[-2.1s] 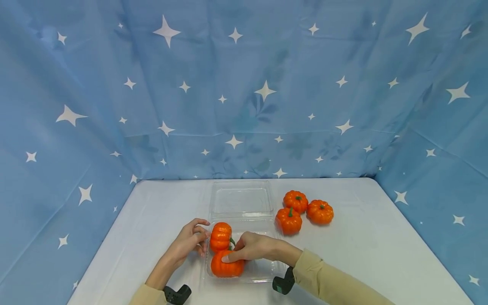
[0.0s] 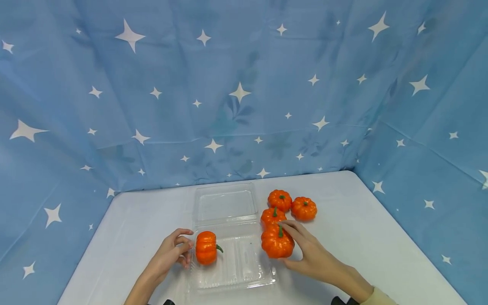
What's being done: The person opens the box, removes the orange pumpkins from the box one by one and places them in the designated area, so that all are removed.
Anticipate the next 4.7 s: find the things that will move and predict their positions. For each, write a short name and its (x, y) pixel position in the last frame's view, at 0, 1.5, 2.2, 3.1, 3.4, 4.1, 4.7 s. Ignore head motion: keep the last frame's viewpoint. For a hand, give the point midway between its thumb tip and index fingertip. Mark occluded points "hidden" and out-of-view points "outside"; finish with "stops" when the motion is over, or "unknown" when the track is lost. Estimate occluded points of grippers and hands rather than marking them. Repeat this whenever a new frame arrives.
orange toy pumpkin: (278, 241) (297, 236) stops
right hand: (283, 243) (302, 237) (292, 227) (251, 228) (237, 233) (218, 244) (210, 252)

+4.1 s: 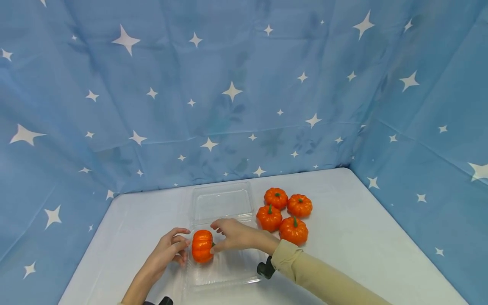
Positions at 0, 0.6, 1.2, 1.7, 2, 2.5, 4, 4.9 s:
orange toy pumpkin: (202, 247) (202, 246) (204, 245) (210, 244) (217, 246) (229, 242) (310, 217) (318, 224)
right hand: (214, 241) (206, 249) (207, 248) (211, 244) (218, 247) (229, 242) (312, 214) (321, 223)

